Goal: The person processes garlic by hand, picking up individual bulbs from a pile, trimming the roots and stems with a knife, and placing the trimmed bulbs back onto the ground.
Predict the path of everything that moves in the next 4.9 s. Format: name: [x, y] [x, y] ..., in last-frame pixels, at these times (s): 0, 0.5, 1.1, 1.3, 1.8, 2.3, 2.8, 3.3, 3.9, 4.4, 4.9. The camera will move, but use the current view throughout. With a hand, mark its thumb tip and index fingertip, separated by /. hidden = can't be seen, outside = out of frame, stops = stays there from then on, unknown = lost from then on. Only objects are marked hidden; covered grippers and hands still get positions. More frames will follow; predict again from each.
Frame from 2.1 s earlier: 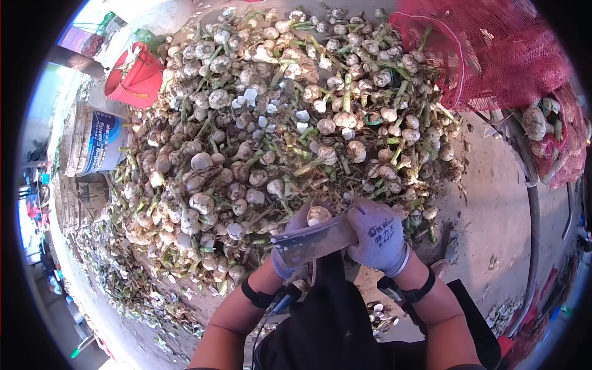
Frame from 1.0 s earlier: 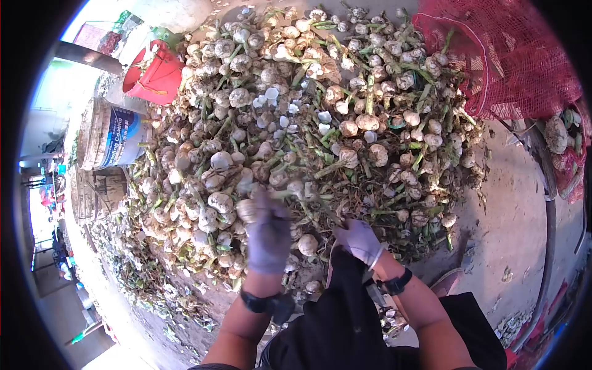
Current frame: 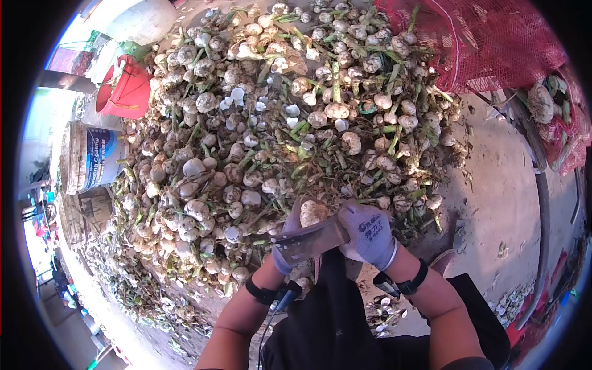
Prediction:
cleaver knife: [312, 240] [347, 186] [333, 133] [343, 156] [348, 166] [320, 248] [362, 200] [375, 161] [330, 241] [368, 187] [344, 176]
garlic bulb: [314, 214] [285, 198] hidden hidden hidden hidden hidden hidden hidden hidden hidden
garlic bulb: [351, 142] [351, 142] [327, 161] [328, 184] [320, 199] [321, 213] [307, 202] [163, 235] hidden hidden hidden
garlic bulb: hidden hidden hidden hidden hidden hidden hidden hidden [333, 210] [331, 233] [209, 206]
left hand: [318, 222]/[318, 200] [309, 219]/[295, 188] [322, 216]/[289, 176] [326, 200]/[306, 172] [332, 226]/[322, 189] [322, 213]/[332, 200] [321, 218]/[314, 197] [174, 221]/[190, 205] [339, 214]/[350, 196] [343, 249]/[340, 214] [231, 207]/[233, 189]
right hand: [342, 236]/[344, 218] [348, 211]/[352, 212] [335, 163]/[344, 157] [336, 181]/[344, 177] [335, 207]/[337, 211] [352, 244]/[354, 219] [359, 218]/[364, 221] [386, 178]/[397, 174] [360, 248]/[366, 220] [373, 215]/[379, 208] [346, 199]/[353, 197]

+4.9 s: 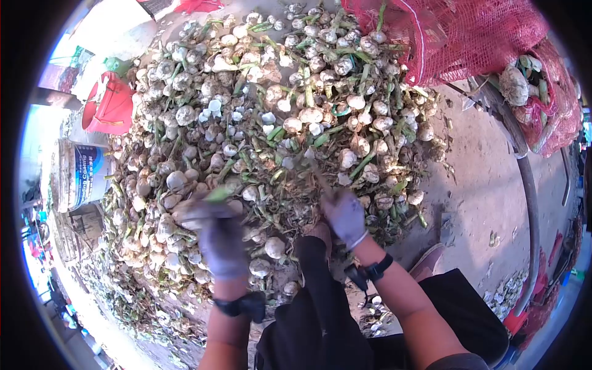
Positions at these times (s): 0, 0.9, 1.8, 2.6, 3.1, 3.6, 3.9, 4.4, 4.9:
cleaver knife: [320, 179] [311, 242] [339, 159] [356, 192] [353, 149] [321, 220] [296, 246] [343, 201] [332, 123]
garlic bulb: [347, 159] [309, 217] [152, 199] stops
garlic bulb: [370, 173] [370, 173] [349, 175] [302, 230] [155, 221] hidden hidden hidden hidden
garlic bulb: hidden [374, 147] [374, 147] [374, 147] [374, 147] [291, 217] [296, 215] [288, 202] hidden
left hand: [209, 214]/[210, 197] [318, 226]/[315, 209] [315, 215]/[307, 190] [311, 244]/[311, 210] [171, 215]/[175, 199] [315, 221]/[316, 196] [297, 219]/[308, 203] [297, 209]/[291, 201] [242, 213]/[244, 195]
right hand: [323, 200]/[331, 198] [338, 240]/[338, 219] [347, 185]/[354, 175] [353, 211]/[357, 206] [342, 176]/[353, 180] [338, 236]/[343, 216] [330, 243]/[332, 221] [344, 214]/[348, 212] [342, 149]/[354, 145]

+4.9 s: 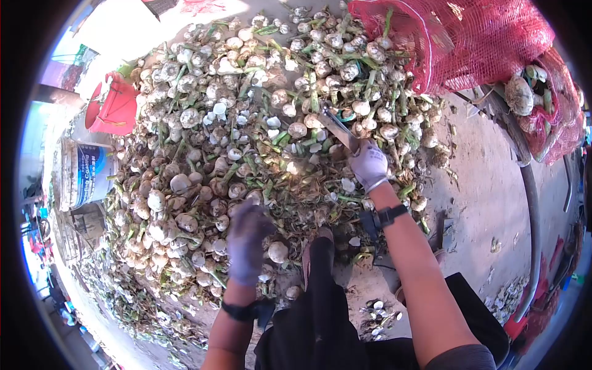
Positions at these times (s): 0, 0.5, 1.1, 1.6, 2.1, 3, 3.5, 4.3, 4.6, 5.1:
cleaver knife: [338, 129] [300, 161] [337, 175] [308, 255] [351, 192] [300, 136] [301, 227] [268, 112] [262, 134] [282, 215]
garlic bulb: hidden [308, 193] [300, 218] [302, 228] [294, 238] hidden hidden hidden hidden hidden
garlic bulb: hidden hidden hidden hidden hidden [284, 181] [288, 206] hidden hidden hidden
garlic bulb: hidden hidden hidden hidden hidden hidden hidden hidden [258, 174] [273, 194]
left hand: [248, 219]/[249, 201] [310, 214]/[305, 194] [315, 233]/[305, 206] [319, 247]/[300, 211] [313, 253]/[300, 219] [304, 200]/[273, 163] [281, 201]/[295, 195] [141, 236]/[143, 212] [271, 185]/[254, 163] [287, 202]/[275, 183]
right hand: [348, 155]/[359, 151] [307, 186]/[319, 177] [335, 208]/[328, 214] [333, 257]/[340, 236] [355, 214]/[360, 208] [298, 170]/[301, 171] [321, 221]/[321, 202] [283, 137]/[299, 128] [266, 171]/[277, 166] [307, 201]/[306, 185]

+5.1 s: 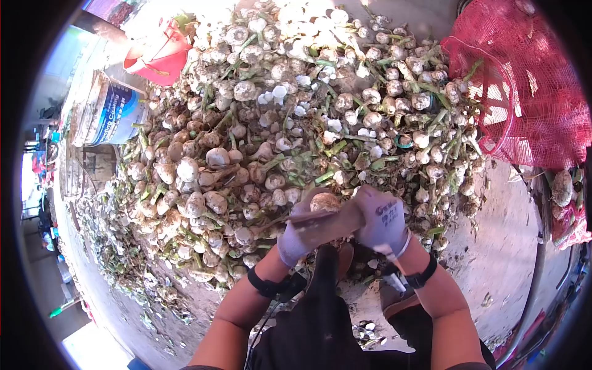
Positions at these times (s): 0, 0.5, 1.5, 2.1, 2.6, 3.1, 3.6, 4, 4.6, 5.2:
cleaver knife: [327, 227] [334, 161] [327, 242] [342, 244] [351, 197] [371, 82] [339, 201] [331, 230] [337, 152] [357, 166]
garlic bulb: [325, 203] [234, 180] hidden hidden hidden hidden hidden hidden hidden hidden
garlic bulb: hidden hidden [335, 212] [341, 217] [309, 187] hidden hidden hidden hidden hidden
garlic bulb: hidden hidden hidden hidden hidden hidden [322, 180] [330, 207] [225, 177] hidden
left hand: [338, 217]/[328, 193] [245, 183]/[247, 169] [345, 224]/[338, 195] [351, 237]/[346, 207] [328, 194]/[319, 181] [212, 188]/[236, 168] [330, 194]/[324, 172] [346, 227]/[337, 194] [230, 188]/[236, 162] [351, 220]/[335, 176]
right hand: [357, 221]/[360, 204] [339, 183]/[345, 186] [358, 241]/[361, 219] [360, 233]/[365, 219] [344, 221]/[342, 228] [365, 109]/[380, 114] [358, 211]/[364, 197] [365, 227]/[365, 208] [336, 176]/[338, 182] [348, 209]/[353, 198]

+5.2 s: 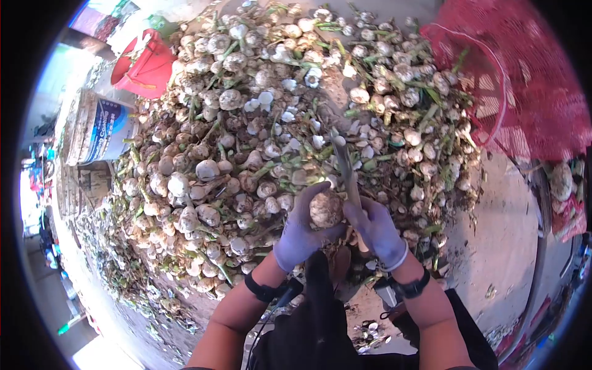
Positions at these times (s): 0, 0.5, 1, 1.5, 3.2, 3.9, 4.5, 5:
cleaver knife: [346, 171] [385, 238] [380, 252] [417, 249] [357, 239] [339, 291] [395, 226] [376, 259]
garlic bulb: [326, 209] [352, 278] [259, 247] hidden hidden hidden hidden hidden
garlic bulb: hidden hidden hidden [377, 270] [279, 251] hidden hidden hidden
garlic bulb: hidden hidden hidden hidden hidden [346, 268] [247, 237] hidden
left hand: [342, 227]/[323, 183] [361, 293]/[361, 252] [284, 254]/[281, 236] [382, 293]/[387, 250] [302, 257]/[302, 245] [354, 285]/[353, 264] [260, 234]/[264, 223] [372, 230]/[380, 226]
right hand: [338, 216]/[344, 204] [391, 261]/[396, 255] [373, 263]/[377, 263] [394, 277]/[385, 273] [355, 257]/[362, 257] [366, 297]/[373, 281] [389, 243]/[394, 246] [375, 273]/[380, 270]

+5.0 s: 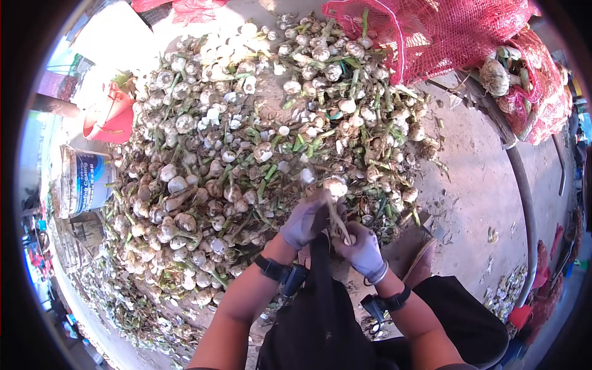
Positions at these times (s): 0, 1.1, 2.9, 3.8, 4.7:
cleaver knife: [337, 220] [329, 213] [364, 189] [330, 241] [360, 208]
garlic bulb: [335, 188] [288, 216] hidden hidden hidden
garlic bulb: hidden hidden hidden [324, 225] [235, 211]
left hand: [324, 194]/[335, 191] [309, 214]/[299, 201] [243, 214]/[246, 207] [335, 244]/[334, 228] [248, 216]/[253, 211]
right hand: [339, 233]/[346, 230] [334, 232]/[332, 234] [358, 208]/[365, 209] [351, 244]/[353, 231] [360, 218]/[367, 224]

